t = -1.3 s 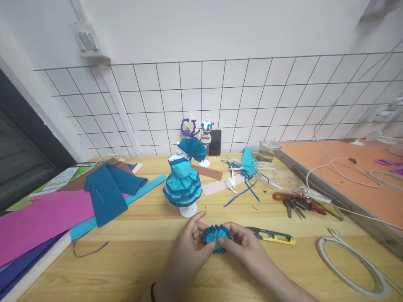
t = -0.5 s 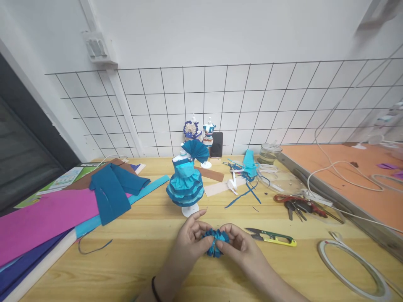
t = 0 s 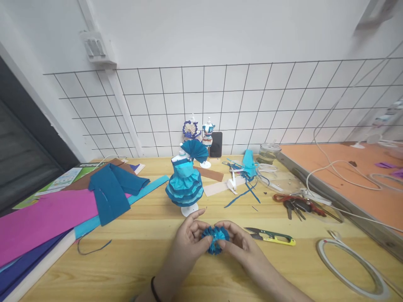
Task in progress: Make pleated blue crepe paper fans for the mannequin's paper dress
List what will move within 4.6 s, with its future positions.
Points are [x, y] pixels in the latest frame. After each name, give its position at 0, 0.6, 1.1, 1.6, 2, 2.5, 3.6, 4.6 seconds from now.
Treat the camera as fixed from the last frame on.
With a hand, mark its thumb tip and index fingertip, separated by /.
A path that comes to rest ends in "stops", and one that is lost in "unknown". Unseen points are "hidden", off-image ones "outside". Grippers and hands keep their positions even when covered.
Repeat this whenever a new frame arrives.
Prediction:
pleated two-tone blue paper fan: [215, 239] [218, 246] [219, 248] [218, 249] [217, 250] [216, 248] [213, 234] [212, 235]
left hand: [214, 238]/[205, 211] [217, 241]/[207, 214] [217, 242]/[206, 214] [218, 244]/[210, 215] [216, 244]/[211, 215] [214, 241]/[210, 214] [212, 231]/[201, 211] [211, 230]/[200, 210]
right hand: [219, 239]/[217, 231] [223, 232]/[221, 233] [223, 236]/[226, 239] [221, 236]/[222, 239] [222, 238]/[216, 231] [220, 240]/[220, 242] [216, 242]/[216, 224] [212, 253]/[211, 223]

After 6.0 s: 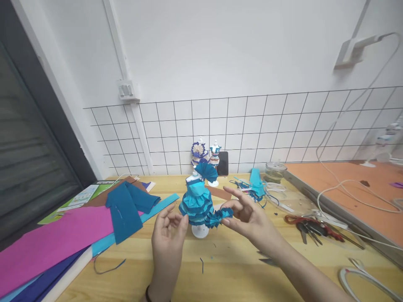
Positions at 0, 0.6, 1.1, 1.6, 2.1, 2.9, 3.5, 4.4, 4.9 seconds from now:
pleated two-tone blue paper fan: [218, 217] [200, 202] [200, 200] [200, 200] [202, 198] [203, 198] [197, 196] stops
left hand: [186, 215]/[175, 205] [200, 196]/[184, 172] [200, 196]/[187, 172] [199, 196]/[190, 173] [200, 196]/[193, 175] [198, 197]/[194, 178] [201, 199]/[195, 177] [199, 200]/[199, 181] [200, 199]/[199, 181]
right hand: [225, 218]/[224, 189] [210, 206]/[213, 189] [207, 201]/[212, 188] [208, 201]/[213, 190] [210, 198]/[214, 187] [213, 200]/[215, 189] [206, 197]/[210, 187] stops

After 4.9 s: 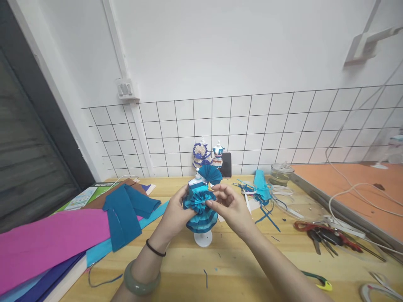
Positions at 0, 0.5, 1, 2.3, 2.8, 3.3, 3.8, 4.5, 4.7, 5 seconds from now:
left hand: [203, 205]/[202, 185] [204, 207]/[202, 185] [207, 214]/[202, 185] [206, 201]/[202, 187] [207, 202]/[202, 186] [206, 206]/[203, 186] [202, 200]/[200, 184] [199, 197]/[201, 185] [201, 200]/[202, 183] [200, 204]/[199, 182]

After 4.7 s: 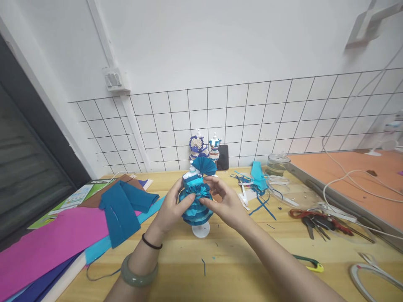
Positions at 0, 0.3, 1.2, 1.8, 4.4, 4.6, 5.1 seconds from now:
pleated two-tone blue paper fan: [196, 192] [196, 194] [198, 192] [197, 193] [189, 189] stops
mini mannequin in blue ruffled paper dress: [197, 200] [197, 200] [198, 200] [196, 200] [190, 194] stops
left hand: [196, 193]/[197, 176] [195, 197]/[194, 175] [194, 191]/[190, 171] [193, 189]/[192, 174] [202, 217]/[198, 221] [201, 216]/[199, 220] [201, 216]/[200, 217]
right hand: [202, 199]/[204, 179] [206, 199]/[205, 178] [218, 193]/[217, 207] [203, 212]/[195, 205] unknown

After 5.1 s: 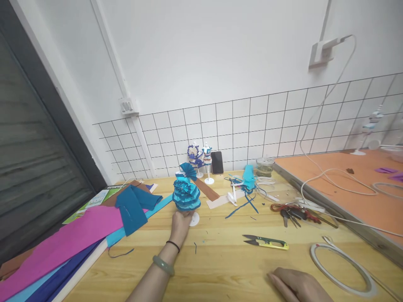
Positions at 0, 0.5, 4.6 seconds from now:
long light blue crepe strip with dark blue edge: [152, 211] [152, 211] [122, 193]
left hand: [194, 209]/[194, 211] [195, 210]/[192, 216] [127, 190]/[127, 188]

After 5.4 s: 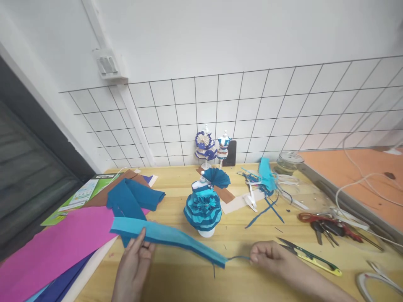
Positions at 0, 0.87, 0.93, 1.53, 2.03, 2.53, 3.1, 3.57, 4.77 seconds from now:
long light blue crepe strip with dark blue edge: [169, 236] [131, 262] [129, 263] [115, 272] [117, 274] [124, 274] [166, 274] [235, 274] [232, 264]
thin curved dark blue paper offcut: [239, 257] [287, 230] stops
left hand: [146, 230]/[142, 228] [120, 242]/[122, 230] [118, 243]/[118, 231] [117, 245]/[114, 232] [116, 244]/[114, 231] [130, 240]/[131, 231] [149, 250]/[151, 239] [184, 261]/[182, 252] outside/[240, 274]
right hand: [249, 254]/[258, 270] outside/[175, 301] outside/[178, 287] [208, 278]/[195, 263] [250, 255]/[246, 232] [235, 264]/[224, 234] outside [273, 268]/[270, 266] outside/[286, 270]

